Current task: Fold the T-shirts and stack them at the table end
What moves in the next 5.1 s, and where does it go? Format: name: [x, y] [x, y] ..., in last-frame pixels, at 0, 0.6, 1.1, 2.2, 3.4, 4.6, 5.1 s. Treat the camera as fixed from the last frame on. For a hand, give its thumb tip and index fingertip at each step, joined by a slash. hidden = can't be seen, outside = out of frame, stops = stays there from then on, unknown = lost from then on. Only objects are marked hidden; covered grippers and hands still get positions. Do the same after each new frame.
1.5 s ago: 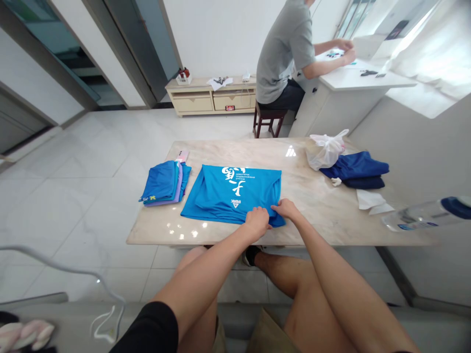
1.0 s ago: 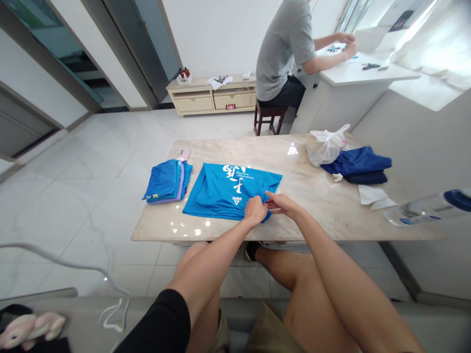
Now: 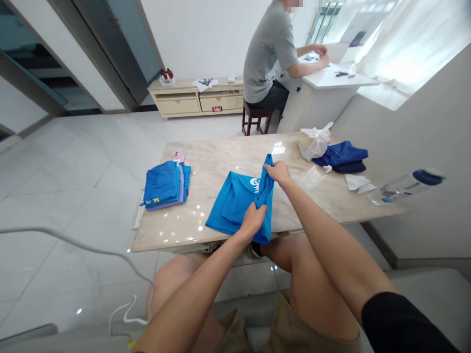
bright blue T-shirt with white print: [244, 203] [241, 206] [240, 205] [245, 210] [247, 176] [234, 205] [236, 205]
left hand: [261, 208]/[262, 208] [221, 208]/[223, 209] [217, 210]/[215, 213] [228, 211]/[223, 206] [226, 166]/[220, 157] [200, 196]/[201, 188] [219, 225]/[223, 212]
right hand: [265, 167]/[267, 173] [238, 171]/[239, 176] [258, 187]/[260, 187] [265, 223]/[275, 220] [271, 159]/[268, 162] [255, 190]/[257, 188] [256, 218]/[263, 215]

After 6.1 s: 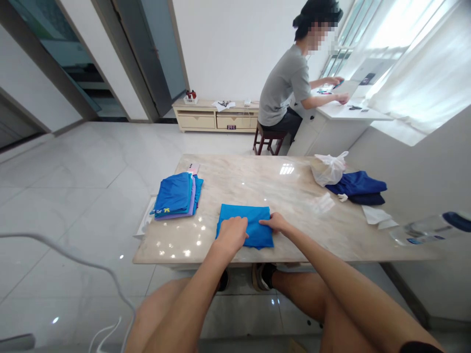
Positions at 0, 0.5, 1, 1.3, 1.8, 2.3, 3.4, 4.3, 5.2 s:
bright blue T-shirt with white print: [249, 225] [246, 221] [232, 219] [229, 214] [182, 220] [163, 173] [173, 190] [178, 194] [260, 202]
left hand: [245, 235]/[245, 228] [246, 212]/[245, 217] [233, 207]/[230, 213] [227, 202]/[223, 206] [173, 214]/[166, 210] [157, 188]/[151, 185] [188, 205]/[189, 201] [165, 191]/[164, 192] [263, 174]/[262, 177]
right hand: [259, 223]/[267, 225] [253, 212]/[256, 211] [231, 242]/[226, 232] [246, 238]/[250, 234] [255, 240]/[257, 234] [248, 237]/[249, 231] [237, 237]/[240, 230] [243, 227]/[245, 222] [274, 181]/[265, 177]

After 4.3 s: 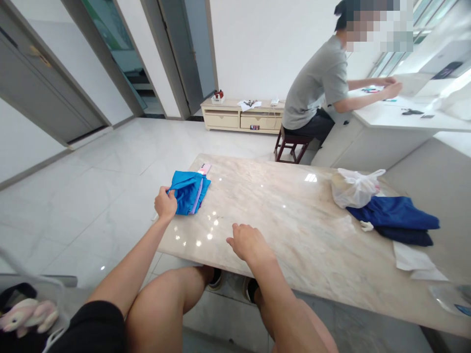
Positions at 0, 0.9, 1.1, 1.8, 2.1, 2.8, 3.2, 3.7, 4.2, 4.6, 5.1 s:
bright blue T-shirt with white print: [184, 192] [245, 219] [247, 207] [257, 218] [252, 212] [240, 220] [238, 207] [234, 230] [233, 233] [241, 207] [220, 227]
left hand: [173, 189]/[173, 188] [248, 193]/[252, 194] [250, 199]/[247, 189] [259, 216]/[259, 213] [237, 197]/[240, 195] [235, 198]/[241, 197] [218, 189]/[222, 182] [229, 197]/[234, 195] [227, 194]/[229, 195] [235, 196]/[237, 201] [223, 192]/[222, 196]
right hand: [230, 239]/[236, 233] [266, 200]/[259, 193] [255, 199]/[252, 189] [276, 202]/[272, 187] [291, 205]/[287, 194] [235, 205]/[236, 206] [251, 190]/[256, 191] [252, 209]/[251, 197] [252, 215]/[245, 213] [251, 213]/[247, 195] [236, 222]/[227, 207]

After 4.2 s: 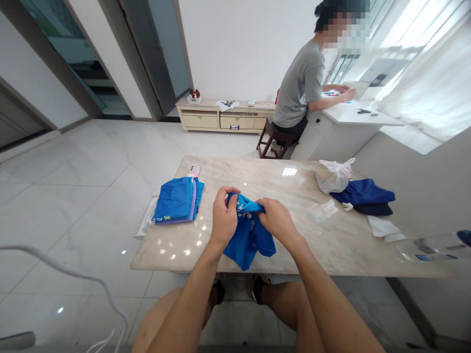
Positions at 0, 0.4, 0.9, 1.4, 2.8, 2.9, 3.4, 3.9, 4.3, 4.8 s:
bright blue T-shirt with white print: [247, 232] [251, 204] [232, 228] [234, 223] [235, 221] [235, 221] [236, 226] [251, 224] [247, 229] [245, 230]
left hand: [239, 193]/[239, 193] [245, 194]/[244, 199] [231, 192]/[229, 196] [236, 198]/[231, 195] [222, 192]/[221, 185] [223, 192]/[222, 185] [224, 191]/[225, 186] [256, 208]/[249, 204] [252, 209]/[249, 206] [244, 204]/[251, 205]
right hand: [260, 211]/[252, 210] [264, 208]/[256, 192] [248, 220]/[235, 207] [241, 210]/[238, 200] [252, 197]/[255, 203] [252, 197]/[255, 203] [244, 214]/[250, 221] [255, 191]/[259, 198] [249, 199]/[246, 200] [244, 206]/[245, 200]

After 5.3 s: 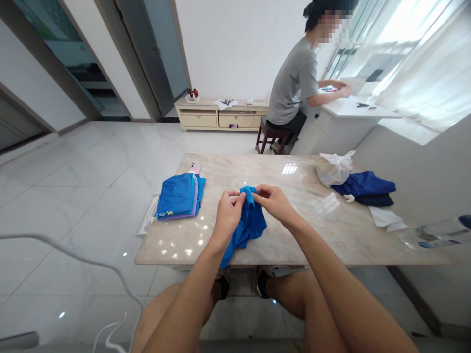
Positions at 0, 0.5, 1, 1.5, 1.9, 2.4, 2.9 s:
left hand: [248, 190]/[242, 194] [253, 195]/[246, 192] [246, 198]/[241, 191] [247, 202]/[245, 192] [249, 202]/[245, 193] [244, 203]/[244, 195] [245, 206]/[244, 198]
right hand: [247, 194]/[253, 199] [247, 204]/[249, 196] [248, 199]/[245, 196] [253, 195]/[249, 193] [253, 195]/[249, 193] [251, 197]/[247, 194] [251, 202]/[245, 198]

